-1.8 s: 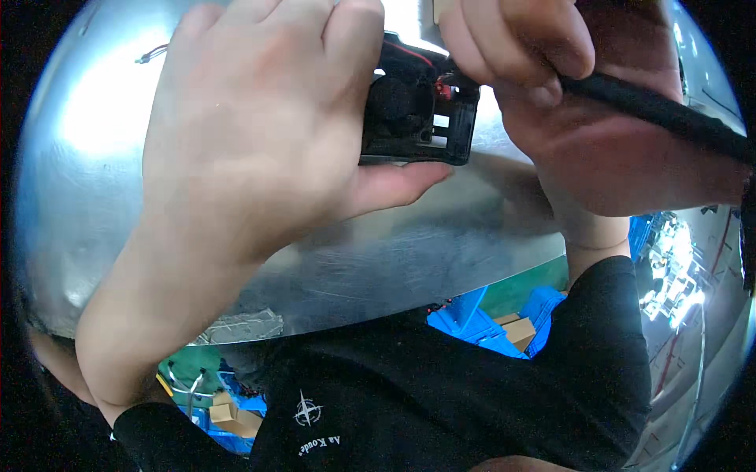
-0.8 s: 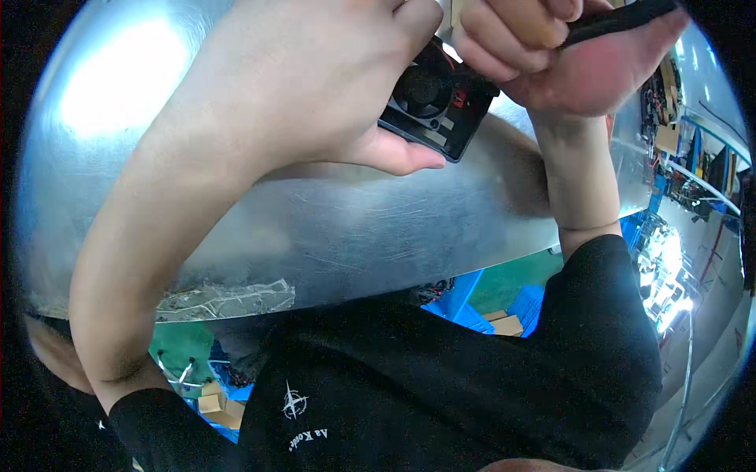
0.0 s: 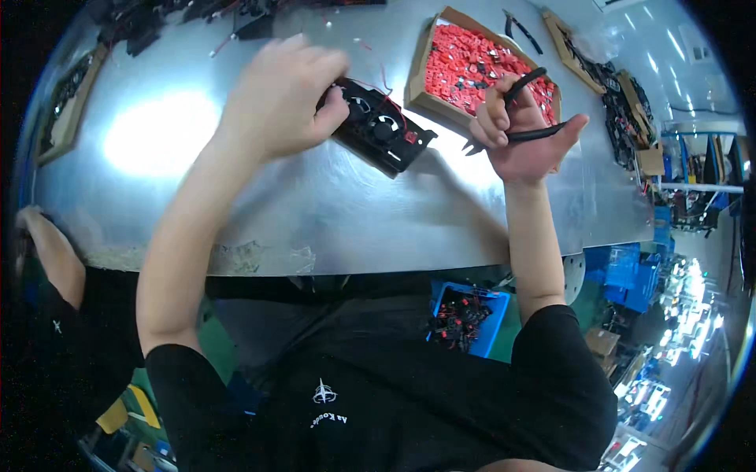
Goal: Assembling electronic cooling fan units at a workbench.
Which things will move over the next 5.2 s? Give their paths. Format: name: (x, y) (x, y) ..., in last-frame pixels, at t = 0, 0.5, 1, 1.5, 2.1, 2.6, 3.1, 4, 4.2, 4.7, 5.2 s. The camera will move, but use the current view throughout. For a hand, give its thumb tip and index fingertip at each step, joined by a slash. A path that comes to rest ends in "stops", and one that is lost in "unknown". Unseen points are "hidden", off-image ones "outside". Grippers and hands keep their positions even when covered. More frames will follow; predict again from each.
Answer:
black dual-fan unit with red switch and wires: (373, 123) (362, 142) (422, 175) (426, 178) (426, 173) (421, 176) (442, 179) (443, 183) (455, 179) (452, 182) (452, 187)
black-handled cutting pliers: (514, 127) (496, 138) (507, 151) (484, 158) (451, 155) (448, 157) (467, 134) (485, 117) (458, 89) (511, 134) (511, 127)
left hand: (345, 100)/(336, 76) (381, 193)/(387, 113) (396, 200)/(427, 139) (421, 192)/(423, 143) (429, 178)/(412, 132) (424, 184)/(396, 137) (442, 187)/(408, 140) (440, 188)/(406, 146) (443, 193)/(408, 150) (433, 191)/(425, 137) (416, 179)/(428, 153)
right hand: (596, 120)/(499, 83) (573, 122)/(491, 90) (599, 138)/(490, 100) (582, 154)/(461, 124) (480, 99)/(442, 111) (459, 97)/(435, 133) (505, 102)/(450, 151) (484, 109)/(486, 158) (496, 65)/(473, 144) (609, 111)/(504, 101) (632, 133)/(501, 58)

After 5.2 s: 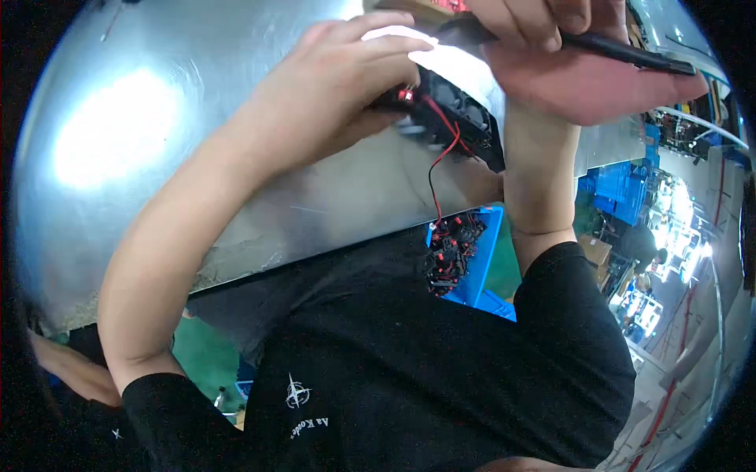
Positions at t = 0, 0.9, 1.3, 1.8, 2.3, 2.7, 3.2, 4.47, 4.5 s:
black dual-fan unit with red switch and wires: (449, 113) (365, 18) (349, 18) (349, 7) (356, 67) (370, 75) (370, 95) (379, 90) (380, 88)
black-handled cutting pliers: (567, 38) (445, 33) (413, 33) (394, 34) (381, 81) (425, 108) (440, 41) (427, 29) (427, 29)
left hand: (396, 105)/(410, 68) outside outside outside (310, 88)/outside (342, 108)/(343, 31) (356, 122)/(366, 63) (376, 104)/(321, 39) (377, 105)/(322, 38)

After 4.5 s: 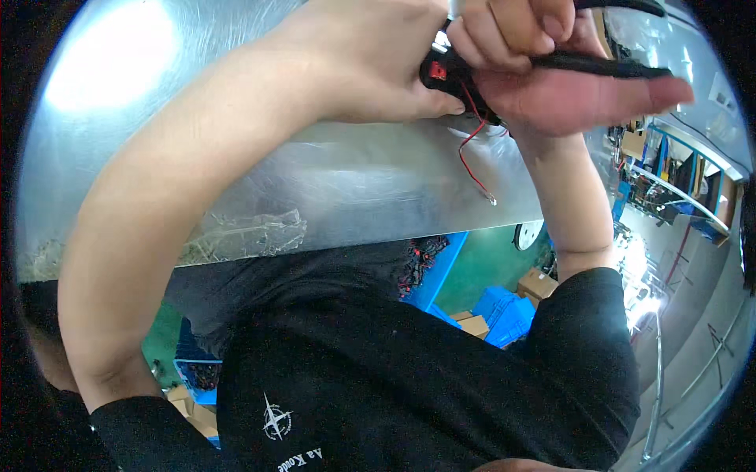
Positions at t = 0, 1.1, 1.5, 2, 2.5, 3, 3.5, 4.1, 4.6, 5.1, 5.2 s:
black dual-fan unit with red switch and wires: (461, 85) (481, 105) (480, 104) (468, 82) (397, 39) (450, 97) (443, 114) (466, 121) (462, 120) (537, 69) (521, 79)
black-handled cutting pliers: (555, 61) (624, 49) (617, 43) (641, 75) (479, 101) (569, 122) (580, 163) (589, 160) (590, 149) (588, 100) (581, 101)
left hand: (453, 101)/(416, 14) (459, 100)/(421, 28) (451, 88)/(443, 19) (421, 89)/(421, 9) outside (400, 130)/(486, 56) (411, 141)/(470, 72) (444, 148)/(495, 99) (431, 149)/(485, 80) (488, 122)/outside (466, 131)/(566, 18)
right hand: (696, 89)/(550, 27) (621, 61)/(574, 90) (624, 58)/(574, 107) (682, 90)/(617, 37) (456, 117)/(464, 81) (639, 169)/(636, 60) (594, 167)/(603, 89) (583, 167)/(591, 76) (647, 206)/(634, 79) (577, 91)/(559, 27) (542, 87)/(562, 37)

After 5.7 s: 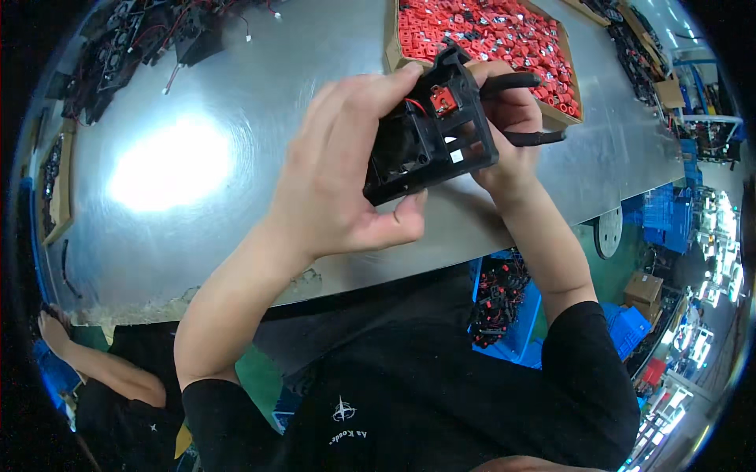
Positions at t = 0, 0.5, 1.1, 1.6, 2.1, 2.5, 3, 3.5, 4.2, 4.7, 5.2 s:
black dual-fan unit with red switch and wires: (408, 139) (382, 156) (379, 165) (378, 167) (374, 160) (369, 154) (376, 144) (402, 127) (451, 146) (456, 141) (448, 134)
black-handled cutting pliers: (506, 113) (553, 110) (465, 109) (454, 117) (460, 118) (452, 116) (426, 119) (480, 85) (531, 117) (529, 113) (510, 110)
left hand: (405, 186)/(415, 72) (365, 183)/(397, 110) (392, 194)/(379, 118) (397, 195)/(373, 138) (396, 192)/(348, 133) (385, 200)/(333, 136) (386, 194)/(352, 119) (399, 180)/(384, 98) (450, 170)/(431, 112) (450, 167)/(434, 111) (452, 158)/(424, 107)
right hand: (455, 116)/(465, 81) (662, 132)/(559, 24) (610, 78)/(405, 38) (607, 82)/(387, 69) (609, 76)/(399, 67) (603, 53)/(417, 90) (466, 66)/(407, 132) (525, 31)/(470, 118) (649, 117)/(531, 46) (639, 118)/(541, 69) (600, 127)/(495, 72)

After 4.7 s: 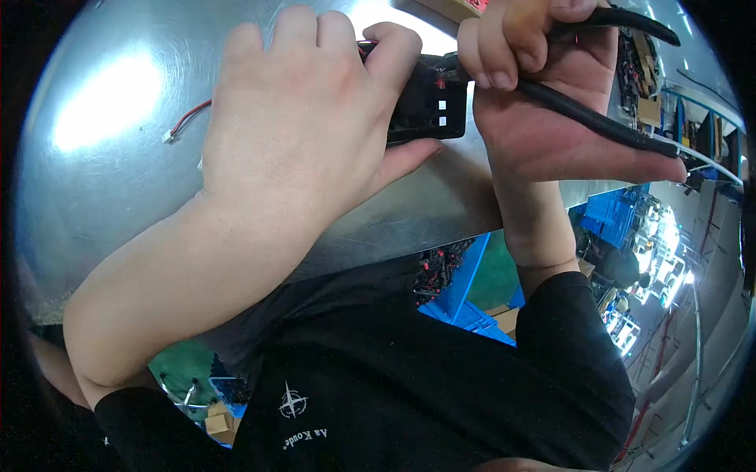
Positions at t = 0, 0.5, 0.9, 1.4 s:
black dual-fan unit with red switch and wires: (408, 100) (397, 88) (372, 75) (429, 137)
black-handled cutting pliers: (546, 90) (538, 78) (552, 58) outside
left hand: (391, 137)/(383, 50) (395, 124)/(367, 43) (386, 118)/(349, 42) (413, 189)/(450, 103)
right hand: (687, 164)/(612, 38) (683, 183)/(518, 9) (680, 131)/outside outside

